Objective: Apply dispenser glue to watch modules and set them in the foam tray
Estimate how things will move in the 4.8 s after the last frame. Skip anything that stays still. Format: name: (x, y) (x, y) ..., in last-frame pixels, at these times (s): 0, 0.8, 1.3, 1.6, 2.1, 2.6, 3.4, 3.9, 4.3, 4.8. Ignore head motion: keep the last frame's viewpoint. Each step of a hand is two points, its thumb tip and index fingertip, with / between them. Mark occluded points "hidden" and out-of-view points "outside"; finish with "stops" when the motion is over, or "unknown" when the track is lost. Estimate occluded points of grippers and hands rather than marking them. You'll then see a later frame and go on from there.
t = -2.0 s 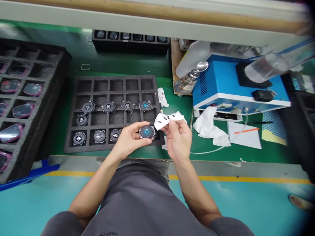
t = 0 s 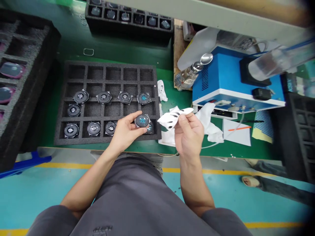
round black watch module with teal mark: (142, 121) (145, 114) (142, 117) (146, 121) (145, 123) (144, 119) (137, 117) (135, 115) (139, 116) (139, 115)
stained white wiping cloth: (172, 119) (159, 125) (161, 126) (166, 114) (148, 115) (150, 123) (169, 120) (168, 120) (164, 122) (155, 124)
left hand: (150, 130)/(143, 112) (156, 120)/(145, 105) (153, 124)/(144, 107) (154, 127)/(148, 112) (152, 127)/(149, 113) (149, 125)/(144, 112) (141, 118)/(139, 107) (140, 118)/(139, 108) (146, 117)/(148, 110) (153, 123)/(149, 127)
right hand: (179, 115)/(178, 119) (168, 125)/(162, 126) (164, 124)/(164, 126) (170, 112)/(168, 110) (154, 124)/(144, 122) (157, 129)/(147, 127) (176, 118)/(174, 117) (175, 117)/(173, 116) (172, 115)/(168, 113) (164, 122)/(160, 121)

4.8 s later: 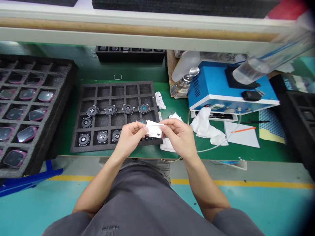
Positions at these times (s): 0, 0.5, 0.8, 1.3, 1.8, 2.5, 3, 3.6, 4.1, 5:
stained white wiping cloth: (154, 129) (155, 134) (155, 131) (156, 133) (150, 134) (148, 129) (189, 76) (186, 80) (121, 128) (107, 130)
round black watch module: (93, 111) (93, 111) (93, 111) (93, 111) (93, 111) (93, 111) (93, 111) (94, 115) (115, 130) (114, 136)
left hand: (151, 128)/(149, 132) (154, 131)/(152, 134) (151, 133)/(150, 132) (150, 135)/(152, 136) (151, 136)/(148, 129) (147, 130)/(148, 129) (90, 128)/(87, 121) (95, 118)/(89, 113) (117, 132)/(114, 126) (116, 138)/(114, 131)
right hand: (161, 127)/(158, 126) (164, 137)/(158, 136) (161, 134)/(159, 133) (158, 139)/(155, 140) (154, 139)/(150, 136) (150, 129)/(150, 127) (188, 74)/(188, 77) (186, 83)/(186, 81) (125, 128)/(122, 129) (112, 131)/(110, 133)

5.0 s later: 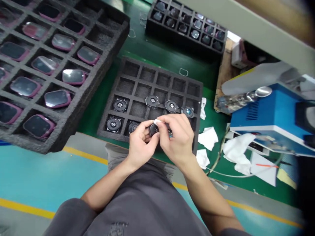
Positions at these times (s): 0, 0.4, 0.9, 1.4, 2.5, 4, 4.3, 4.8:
stained white wiping cloth: (157, 122) (161, 125) (161, 121) (162, 123) (165, 127) (169, 113) (164, 127) (178, 132)
right hand: (164, 126)/(160, 127) (166, 127)/(162, 128) (166, 124)/(162, 125) (168, 125)/(164, 126) (168, 127)/(166, 130) (173, 115)/(169, 117) (169, 126)/(166, 128) (180, 133)/(179, 134)

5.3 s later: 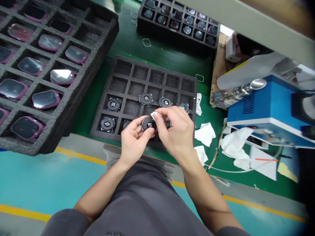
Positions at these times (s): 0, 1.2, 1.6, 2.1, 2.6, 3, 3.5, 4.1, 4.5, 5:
stained white wiping cloth: (154, 115) (207, 127) (203, 126) (272, 79) (252, 85) (203, 115) (163, 126) (168, 126) (155, 130) (170, 133)
round black watch module: (149, 125) (130, 107) (129, 108) (132, 107) stops
round black watch module: (114, 104) hidden hidden hidden (112, 105) (111, 106) (149, 130) (157, 137) (154, 136) (157, 138)
left hand: (157, 128)/(148, 117) (134, 109)/(127, 101) (135, 112)/(127, 106) (141, 106)/(134, 106) (114, 106)/(107, 101) (114, 107)/(111, 98) (159, 135)/(150, 122) (164, 144)/(157, 129) (166, 145)/(159, 130) (165, 144)/(156, 128)
right hand: (159, 114)/(156, 116) (211, 127)/(208, 127) (207, 127)/(205, 126) (277, 78)/(276, 79) (247, 89)/(252, 89) (203, 115)/(204, 113) (170, 130)/(166, 129) (174, 127)/(171, 129) (164, 130)/(160, 132) (174, 134)/(170, 135)

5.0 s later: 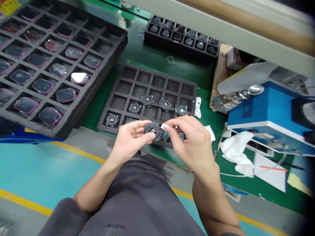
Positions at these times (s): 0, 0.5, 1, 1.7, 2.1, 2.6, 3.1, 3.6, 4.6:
stained white wiping cloth: (164, 127) (155, 124) (191, 129) (212, 130) (198, 127) (185, 125) (181, 125) (176, 120) (179, 122)
round black watch module: (153, 130) (149, 126) (119, 100) (123, 100) stops
left hand: (159, 135)/(153, 123) (157, 133)/(151, 123) (120, 102)/(118, 94) (179, 123)/(175, 115) (184, 127)/(175, 116) (177, 124)/(169, 118) (175, 124)/(166, 118) (177, 126)/(169, 120) (176, 127)/(170, 119)
right hand: (167, 127)/(164, 129) (160, 125)/(157, 126) (194, 128)/(192, 128) (217, 130)/(213, 132) (201, 129)/(198, 130) (189, 126)/(186, 127) (184, 125)/(180, 126) (179, 121)/(178, 123) (181, 124)/(179, 124)

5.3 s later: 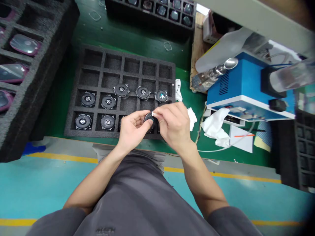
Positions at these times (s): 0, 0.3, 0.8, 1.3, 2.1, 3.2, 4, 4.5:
round black watch module with teal mark: (149, 119) (154, 121) (153, 120) (151, 117) (151, 118) (129, 104) stops
stained white wiping cloth: (154, 113) (158, 108) (163, 119) (165, 121) (156, 113) (186, 115) (148, 112) (162, 112)
round black watch module: (121, 90) (121, 90) (121, 90) (121, 90) (121, 90) (120, 90) (144, 116) (144, 116)
left hand: (155, 122)/(152, 113) (156, 124)/(155, 115) (157, 122)/(153, 113) (154, 117)/(149, 109) (157, 121)/(153, 112) (120, 92)/(116, 85) (154, 120)/(144, 114) (150, 118)/(141, 113)
right hand: (158, 116)/(155, 118) (163, 110)/(160, 112) (165, 118)/(163, 119) (169, 123)/(167, 124) (159, 113)/(156, 115) (189, 114)/(188, 114) (154, 112)/(150, 114) (162, 112)/(160, 114)

